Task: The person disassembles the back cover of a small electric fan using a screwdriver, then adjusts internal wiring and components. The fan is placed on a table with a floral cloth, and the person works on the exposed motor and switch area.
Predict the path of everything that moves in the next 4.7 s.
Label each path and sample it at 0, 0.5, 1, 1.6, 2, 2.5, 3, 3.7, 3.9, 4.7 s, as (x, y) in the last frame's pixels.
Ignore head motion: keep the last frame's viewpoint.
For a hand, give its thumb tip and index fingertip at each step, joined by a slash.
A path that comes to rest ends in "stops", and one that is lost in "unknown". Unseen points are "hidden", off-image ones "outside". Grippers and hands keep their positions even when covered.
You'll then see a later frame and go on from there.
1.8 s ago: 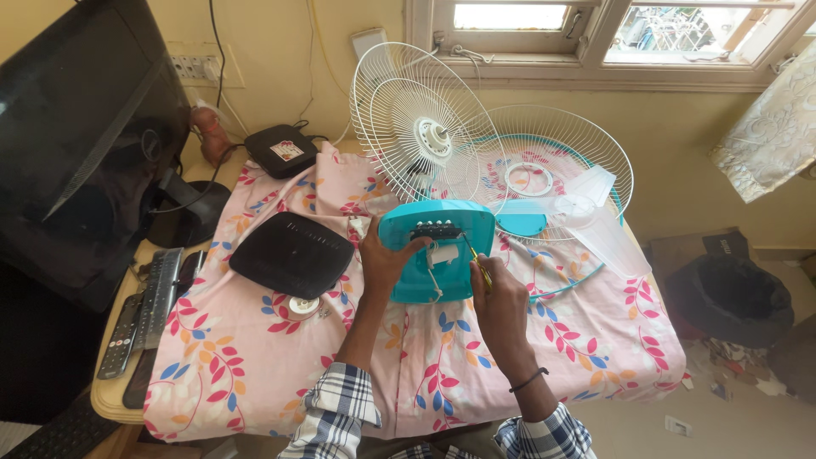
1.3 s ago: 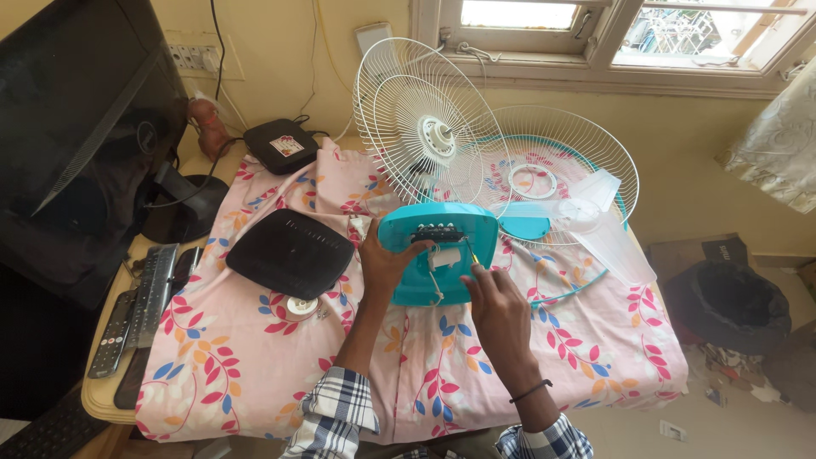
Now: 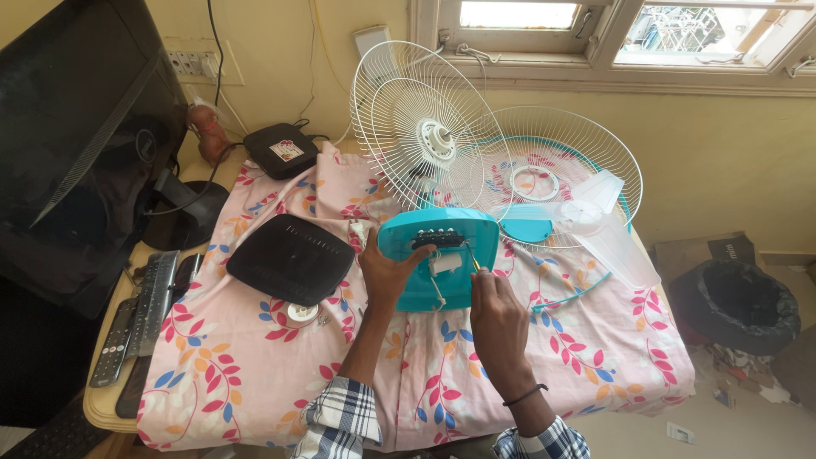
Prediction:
yellow-handled screwdriver: (477, 265) (483, 280) (488, 280) (488, 278) (489, 278) (487, 279) (477, 267) (478, 272) (477, 266) (483, 275)
right hand: (474, 280)/(481, 281) (481, 292)/(487, 261) (488, 293)/(493, 273) (487, 287)/(493, 270) (488, 287)/(493, 271) (485, 287)/(490, 269) (476, 291)/(479, 271) (475, 293)/(475, 281) (475, 288)/(482, 266) (479, 281)/(490, 274)

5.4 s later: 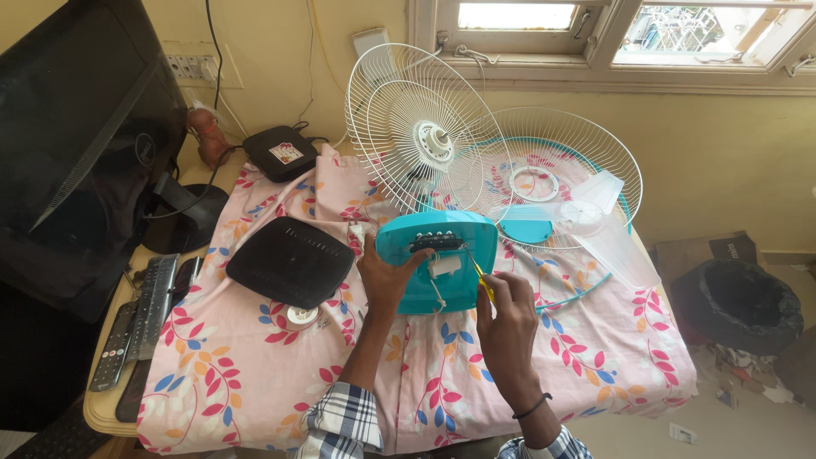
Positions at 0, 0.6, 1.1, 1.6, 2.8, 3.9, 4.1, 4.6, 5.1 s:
yellow-handled screwdriver: (481, 274) (477, 271) (478, 275) (477, 273) (499, 283) hidden hidden hidden hidden
right hand: (480, 288)/(485, 279) (483, 298)/(475, 273) (474, 285)/(486, 284) (477, 293)/(478, 279) (491, 290)/(504, 277) (462, 248)/(465, 252) (460, 250)/(465, 251) (459, 257)/(462, 250) (459, 256)/(471, 241)

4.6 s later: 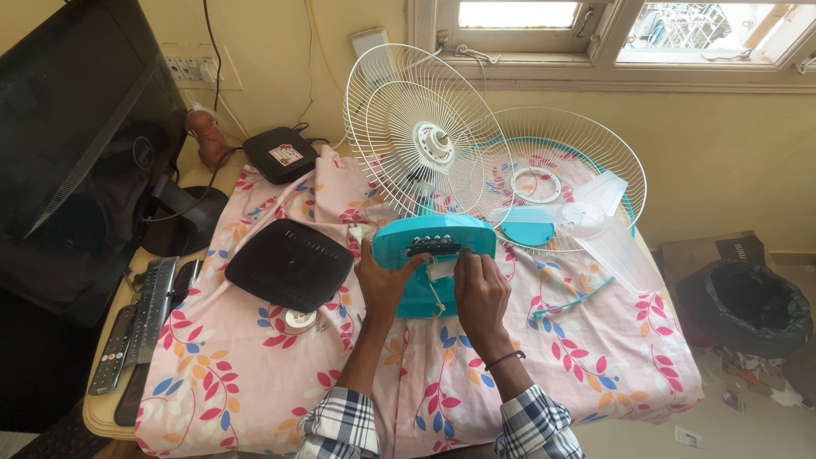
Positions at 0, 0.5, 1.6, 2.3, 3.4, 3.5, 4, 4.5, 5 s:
left hand: (427, 254)/(391, 237) (427, 254)/(391, 238) (428, 255)/(392, 238) (424, 260)/(385, 242) (432, 305)/(431, 300) (419, 304)/(417, 299) (318, 322)/(317, 321) (321, 330)/(322, 322) (322, 329)/(325, 323)
right hand: (459, 261)/(463, 254) (458, 260)/(472, 246) (464, 264)/(469, 257) (465, 286)/(466, 283) (445, 305)/(440, 305) (443, 306)/(438, 304) (419, 318)/(419, 315) (415, 324)/(411, 317) (415, 325)/(412, 318)

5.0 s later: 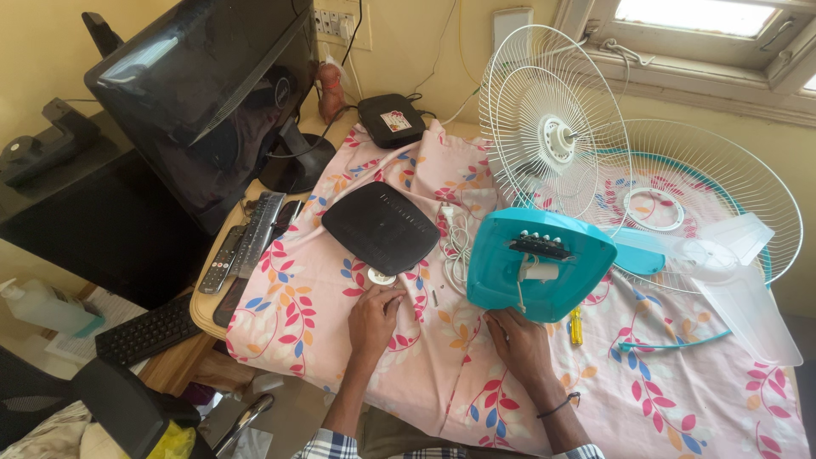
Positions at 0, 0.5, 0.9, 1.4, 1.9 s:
left hand: (399, 298)/(402, 292) (389, 299)/(394, 290) (387, 296)/(393, 284) (407, 299)/(412, 289) (491, 297)/(495, 284)
right hand: (491, 321)/(488, 313) (491, 321)/(489, 313) (494, 319)/(493, 313) (542, 307)/(546, 298) (552, 309)/(552, 303)

